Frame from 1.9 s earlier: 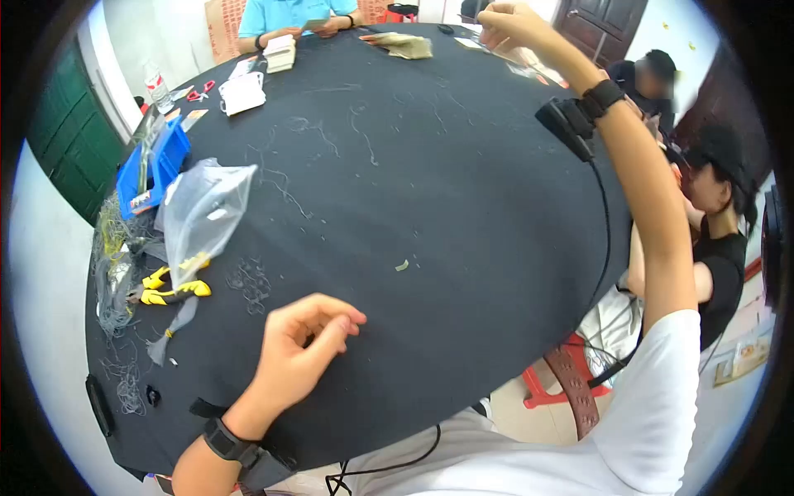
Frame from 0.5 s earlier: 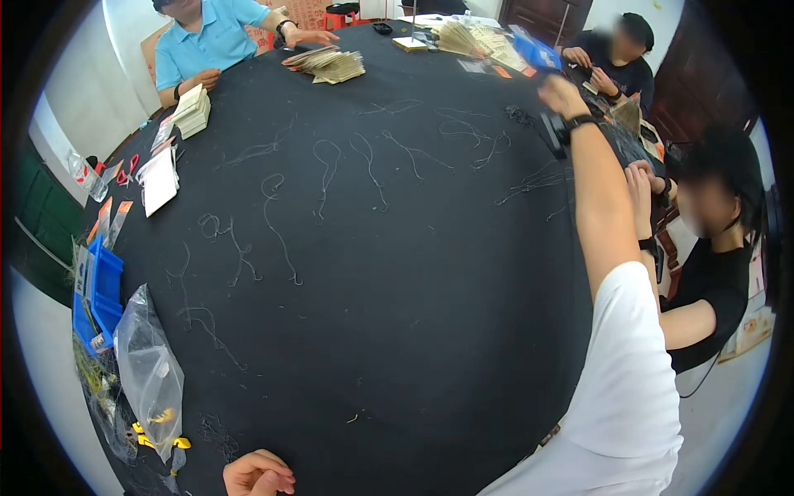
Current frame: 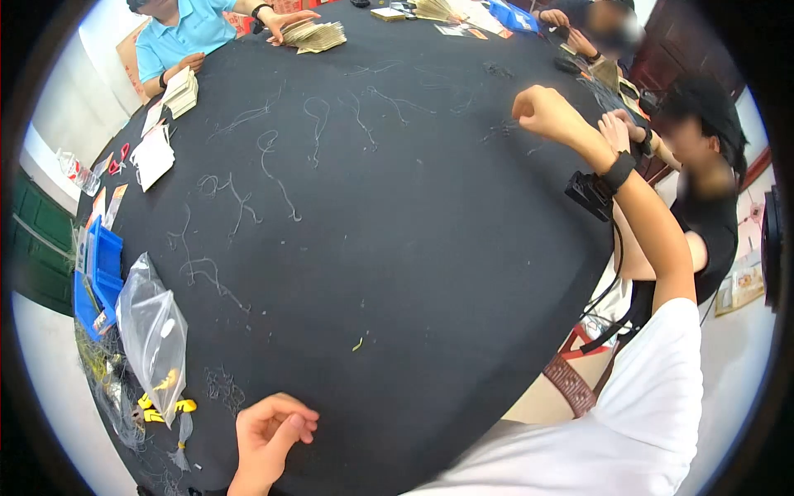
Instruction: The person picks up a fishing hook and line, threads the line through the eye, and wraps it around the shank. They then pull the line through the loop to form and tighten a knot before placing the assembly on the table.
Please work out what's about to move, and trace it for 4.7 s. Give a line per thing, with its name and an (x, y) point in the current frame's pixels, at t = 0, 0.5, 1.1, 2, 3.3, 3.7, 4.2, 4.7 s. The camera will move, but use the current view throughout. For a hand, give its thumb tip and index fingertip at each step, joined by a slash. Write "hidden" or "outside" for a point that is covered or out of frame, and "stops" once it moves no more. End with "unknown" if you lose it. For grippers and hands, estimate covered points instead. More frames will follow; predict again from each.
thin grey fishing line: (501, 130) (501, 130) (510, 135) (263, 369) (305, 412) (308, 407) (301, 401) (333, 381)
left hand: (300, 417)/(311, 413) (307, 423)/(319, 423) (318, 436)/(329, 427) (276, 469)/(298, 424) (274, 438)/(275, 422) (276, 441)/(276, 423) (273, 430)/(273, 416) (337, 453)/(337, 447)
right hand: (529, 117)/(523, 112) (537, 150)/(536, 146) (521, 149)/(522, 141) (273, 419)/(270, 411) (290, 441)/(293, 432) (287, 424)/(283, 407) (283, 429)/(284, 415) (273, 399)/(272, 390)

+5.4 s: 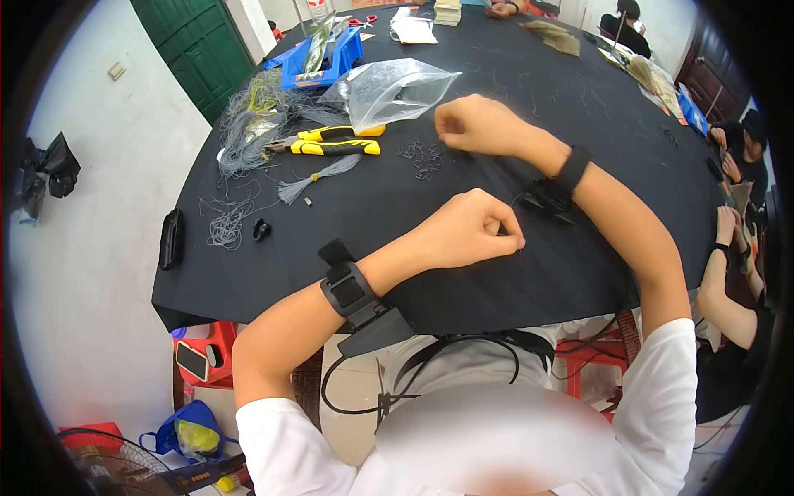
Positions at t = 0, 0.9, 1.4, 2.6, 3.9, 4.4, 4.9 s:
thin grey fishing line: (516, 201) (488, 204) (489, 207) (491, 209) (496, 208) stops
small dark fishing hook: (439, 140) (505, 179) stops
left hand: (516, 241)/(513, 243) (498, 174)/(500, 180) (499, 184)/(495, 184) (501, 186)/(500, 190) (497, 188)/(494, 190) unknown
right hand: (450, 137)/(449, 133) (513, 179)/(518, 180) (513, 193)/(508, 189) (517, 187)/(501, 170) (512, 190)/(510, 188) stops

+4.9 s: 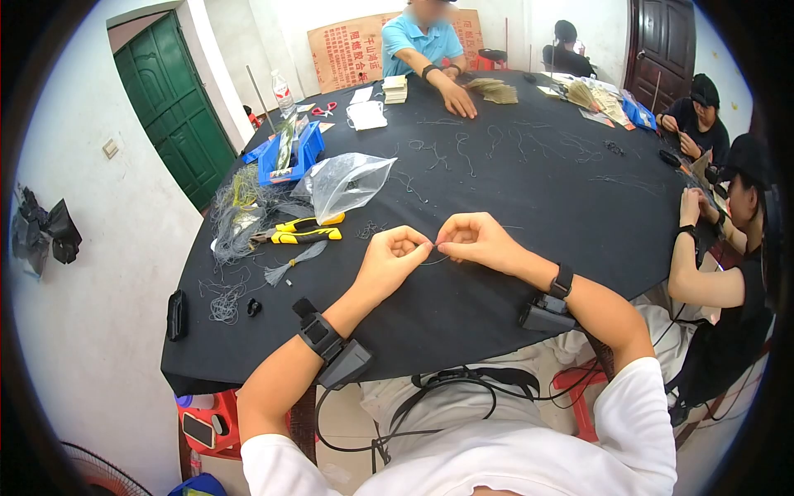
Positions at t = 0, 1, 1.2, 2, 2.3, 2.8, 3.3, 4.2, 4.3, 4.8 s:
thin grey fishing line: (433, 262) (433, 255) (433, 255) (435, 256) (431, 254) (441, 248) (446, 250) (465, 210) (468, 209) (476, 212)
small dark fishing hook: (434, 244) (433, 237) (431, 237) (435, 242) (434, 236) (441, 241) (445, 245) (442, 247) (443, 249) (448, 261)
left hand: (428, 245)/(428, 248) (427, 241)/(427, 241) (425, 241)/(425, 241) (429, 244)/(429, 243) (428, 240)/(428, 236) (433, 243)/(435, 238) (434, 244)/(440, 241) (439, 249)/(441, 249) (440, 250)/(441, 251) (447, 260)/(447, 261)
right hand: (441, 248)/(440, 246) (446, 243)/(441, 240) (448, 246)/(439, 238) (445, 246)/(444, 241) (446, 247)/(433, 235) (437, 251)/(425, 247) (434, 262)/(423, 264) (496, 180)/(494, 180) (499, 171)/(498, 173) (520, 156)/(516, 147)

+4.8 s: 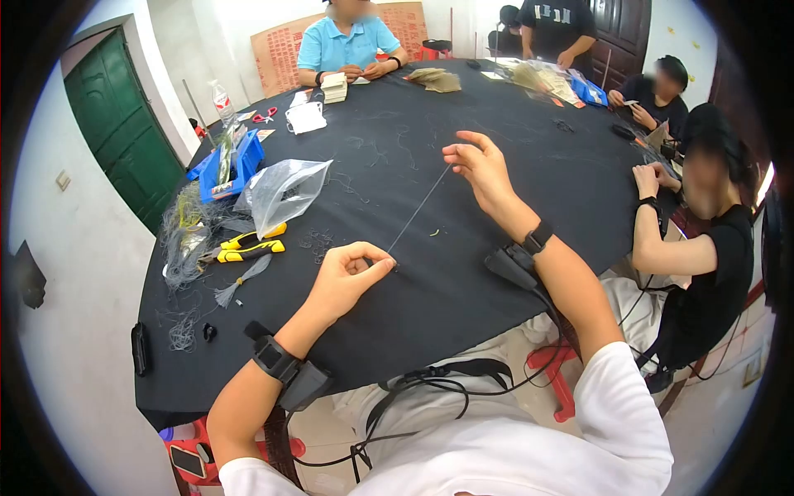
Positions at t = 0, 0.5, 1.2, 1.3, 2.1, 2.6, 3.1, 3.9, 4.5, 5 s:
thin grey fishing line: (418, 208) (417, 211) (398, 247) (395, 250) (391, 248) (394, 264) (392, 279) (388, 269) (386, 275) (386, 276)
small dark fishing hook: (393, 263) (395, 264) (382, 246) (380, 243) (370, 236) (372, 244) (374, 244) (372, 238) stops
left hand: (391, 262)/(392, 263) (390, 264)/(392, 264) (372, 251)/(372, 243) (370, 250)/(370, 242) (361, 243)/(360, 241) (363, 252)/(360, 249) (369, 253)/(363, 249) (364, 246)/(363, 241) stops
right hand: (461, 145)/(457, 135) (457, 142)/(449, 140) (394, 229)/(392, 226) (391, 232)/(389, 231) (394, 232)/(392, 231) (389, 242)/(388, 243) (388, 240)/(388, 243) (389, 233)/(389, 236) stops

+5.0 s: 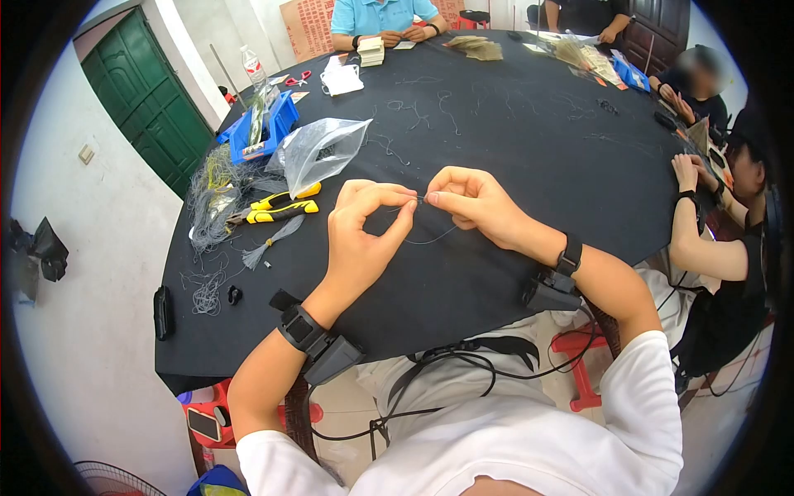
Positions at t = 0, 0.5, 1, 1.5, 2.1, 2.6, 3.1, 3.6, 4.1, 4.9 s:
thin grey fishing line: (428, 242) (429, 242) (432, 238) (429, 235) (422, 235) (426, 221) (433, 219) (423, 253) (424, 239) (422, 244)
right hand: (434, 196)/(431, 200) (432, 198)/(431, 202) (429, 200)/(429, 203) (426, 213)/(431, 214) (428, 219)/(432, 220) (435, 203)/(435, 199) (437, 191)/(437, 190) (423, 214)/(428, 219) (424, 221)/(426, 218) (422, 230)/(430, 230)

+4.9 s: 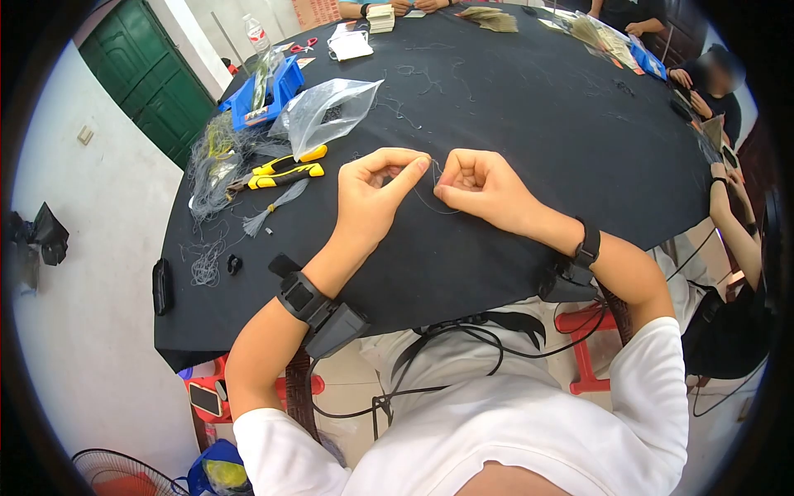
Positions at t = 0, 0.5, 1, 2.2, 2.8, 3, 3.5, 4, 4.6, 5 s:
thin grey fishing line: (437, 210) (460, 186) (446, 211) (438, 204) (434, 210) (453, 193) (435, 209) (440, 208) (432, 185) (434, 189)
small dark fishing hook: (432, 160) (451, 179) (441, 170) (437, 171) (434, 164) (455, 178) (435, 166) (438, 169) (428, 162) (431, 164)
left hand: (425, 167)/(427, 159) (441, 186)/(443, 176) (433, 173)/(437, 166) (430, 178)/(431, 174) (425, 171)/(429, 166) (446, 183)/(449, 178) (429, 173)/(431, 168) (431, 171)/(436, 165) (419, 166)/(422, 158) (423, 170)/(424, 161)
right hand: (437, 194)/(446, 195) (456, 156)/(458, 151) (440, 174)/(439, 175) (445, 190)/(450, 187) (438, 199)/(446, 197) (455, 162)/(459, 153) (439, 191)/(442, 189) (440, 179)/(441, 181) (442, 181)/(433, 166) (442, 177)/(436, 171)

